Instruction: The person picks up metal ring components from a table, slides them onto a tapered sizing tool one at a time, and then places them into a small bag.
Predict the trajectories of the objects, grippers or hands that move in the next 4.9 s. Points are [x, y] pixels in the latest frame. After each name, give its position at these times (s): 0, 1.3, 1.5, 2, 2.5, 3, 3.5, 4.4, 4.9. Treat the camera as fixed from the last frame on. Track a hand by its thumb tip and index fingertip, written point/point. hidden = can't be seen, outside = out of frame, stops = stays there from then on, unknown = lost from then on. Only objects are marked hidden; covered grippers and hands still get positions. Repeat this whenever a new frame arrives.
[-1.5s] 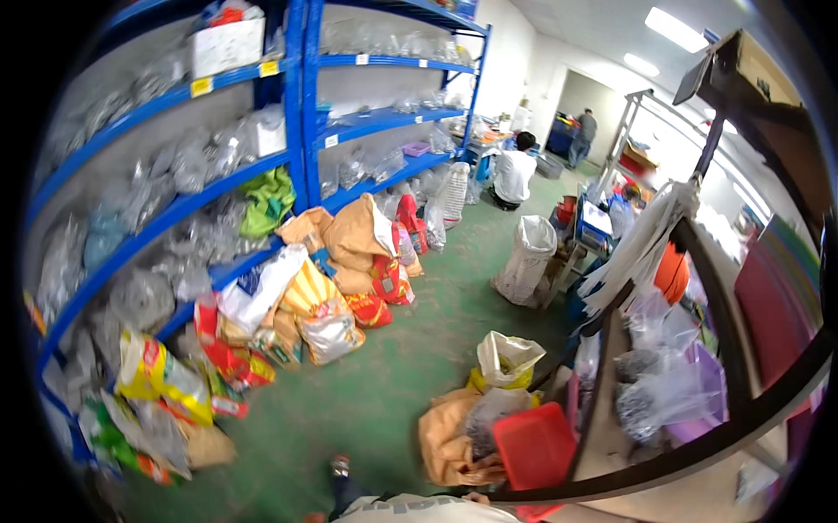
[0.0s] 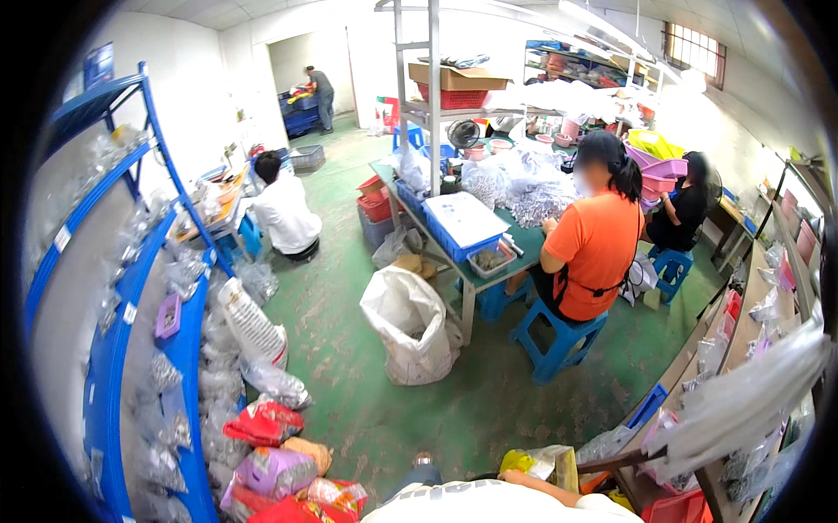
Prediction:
tapered metal ring sizing stick: [512, 245] [531, 210] [534, 191] [566, 236] outside hidden hidden hidden hidden
left hand: [377, 485]/[379, 489] [400, 378]/[399, 383] [394, 382]/[393, 386] [531, 255]/[542, 253] outside unknown
right hand: [503, 484]/[505, 484] [534, 238]/[537, 238] [539, 225]/[543, 220] [568, 297]/[582, 284] outside unknown

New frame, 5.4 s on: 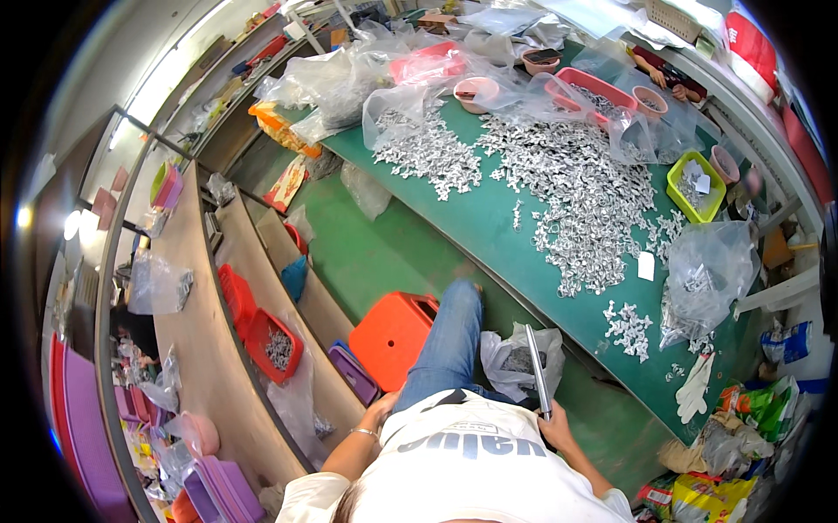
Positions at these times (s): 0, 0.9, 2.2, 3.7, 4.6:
tapered metal ring sizing stick: [538, 373] [471, 295] hidden [548, 202] [451, 193]
left hand: [402, 385]/[404, 391] [378, 319]/[379, 319] [391, 304]/[397, 299] [409, 259]/[416, 250] [413, 234]/[426, 220]
right hand: [538, 418]/[541, 413] [463, 321]/[476, 319] [475, 359]/[482, 349] [536, 235]/[542, 234] [422, 233]/[426, 233]

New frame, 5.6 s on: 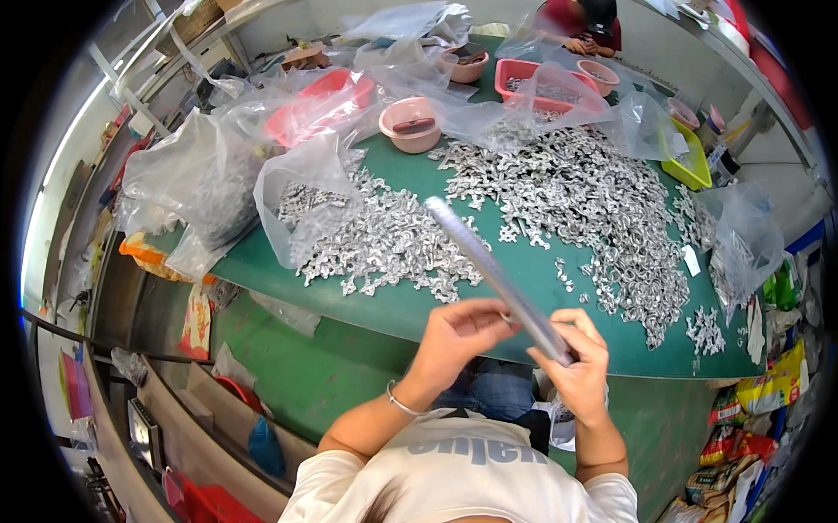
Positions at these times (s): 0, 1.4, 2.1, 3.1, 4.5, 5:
tapered metal ring sizing stick: [500, 281] [539, 331] [536, 337] [530, 344] [525, 347] [547, 357]
silver metal ring: [508, 318] [541, 310] [539, 319] [530, 322] [524, 328] [485, 285]
left hand: [505, 333]/[511, 311] [531, 315]/[540, 294] [530, 328]/[540, 305] [522, 335]/[534, 315] [518, 339]/[526, 322] [460, 282]/[490, 270]
right hand: [532, 353]/[540, 331] [585, 376]/[590, 352] [585, 382]/[589, 357] [587, 396]/[591, 367] [566, 405]/[576, 373] [585, 414]/[590, 391]

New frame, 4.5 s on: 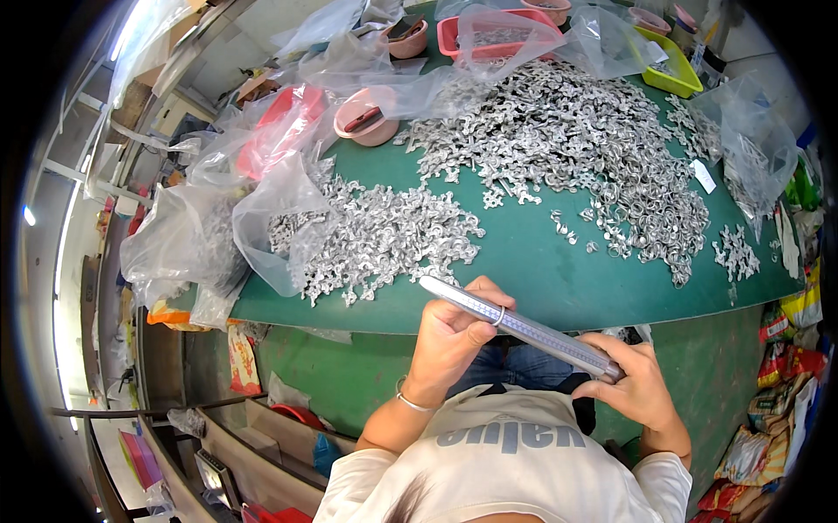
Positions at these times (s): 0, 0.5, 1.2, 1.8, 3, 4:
tapered metal ring sizing stick: [521, 327] [553, 329] [655, 260] [626, 286] [600, 321] hidden
silver metal ring: [499, 316] [448, 278] [536, 260] [581, 251] stops
silver metal ring: hidden hidden hidden [581, 230] [536, 265] [533, 266]
left hand: [492, 332]/[507, 305] [420, 282]/[452, 257] [580, 263]/[583, 245] [579, 237]/[578, 226] [540, 283]/[534, 243] [536, 286]/[531, 243]
right hand: [579, 383]/[584, 345] [606, 386]/[608, 358] [652, 320]/[648, 311] [640, 349]/[644, 327] [637, 378]/[653, 344] unknown

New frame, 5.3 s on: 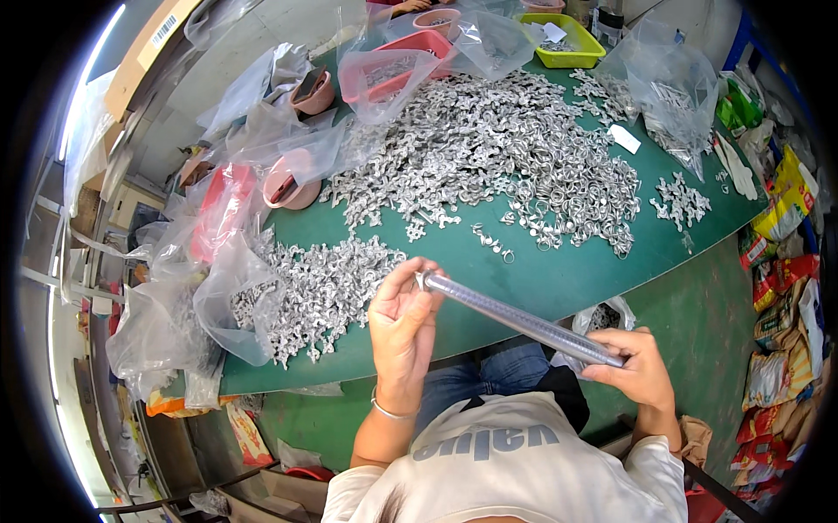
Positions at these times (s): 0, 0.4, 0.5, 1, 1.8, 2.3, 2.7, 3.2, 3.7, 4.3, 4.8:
tapered metal ring sizing stick: [522, 322] [532, 314] [530, 316] [524, 330] [506, 334] [502, 346] [502, 350] [503, 354] [504, 358] [504, 351] [503, 348]
silver metal ring: [424, 280] [439, 277] [441, 277] [429, 279] [487, 326] [488, 340] [491, 347] [492, 353] [494, 359] [491, 351] [486, 345]
left hand: [425, 297]/[417, 260] [428, 289]/[428, 256] [430, 290]/[432, 257] [420, 297]/[421, 256] [485, 344]/[484, 307] [485, 362]/[486, 323] [489, 370]/[488, 330] [491, 377]/[490, 338] [494, 379]/[491, 346] [491, 372]/[490, 339] [490, 369]/[483, 329]
right hand: [586, 368]/[585, 344] [588, 339]/[580, 391] [586, 339]/[580, 392] [587, 349]/[567, 397] [569, 395]/[553, 360] [567, 400]/[557, 368] stops

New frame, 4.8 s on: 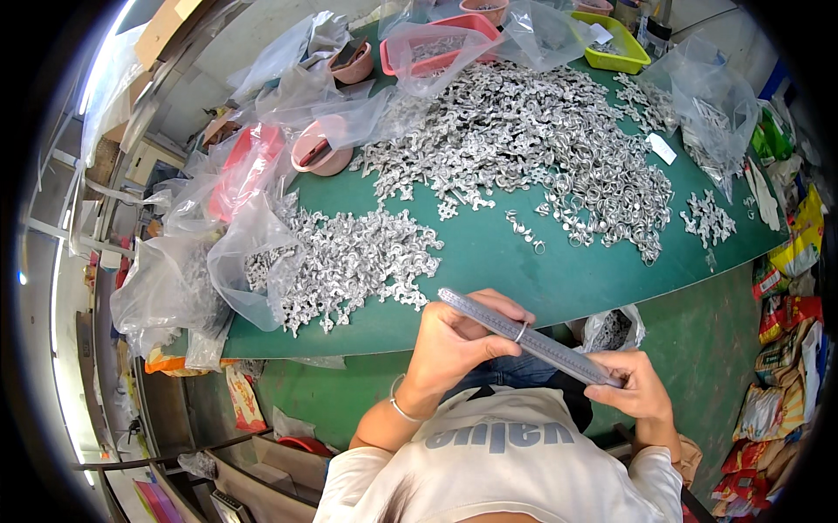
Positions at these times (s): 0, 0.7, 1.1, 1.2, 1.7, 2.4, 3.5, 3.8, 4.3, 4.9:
silver metal ring: [521, 332] [475, 315] [513, 341] [514, 347] [517, 349] [515, 341] [517, 332] [515, 333] [518, 335] [511, 350]
left hand: [524, 357]/[519, 315] [489, 335]/[490, 300] [517, 365]/[518, 326] [520, 374]/[520, 333] [524, 376]/[523, 338] [517, 364]/[525, 329] [521, 353]/[523, 323] [518, 348]/[520, 320] [522, 356]/[523, 321] [517, 372]/[523, 337]
right hand: [585, 395]/[578, 363] [582, 388]/[575, 357] [581, 394]/[572, 363] [582, 397]/[574, 367] [581, 397]/[572, 368] [574, 393]/[567, 363] [576, 392]/[561, 358] [577, 388]/[568, 357] unknown

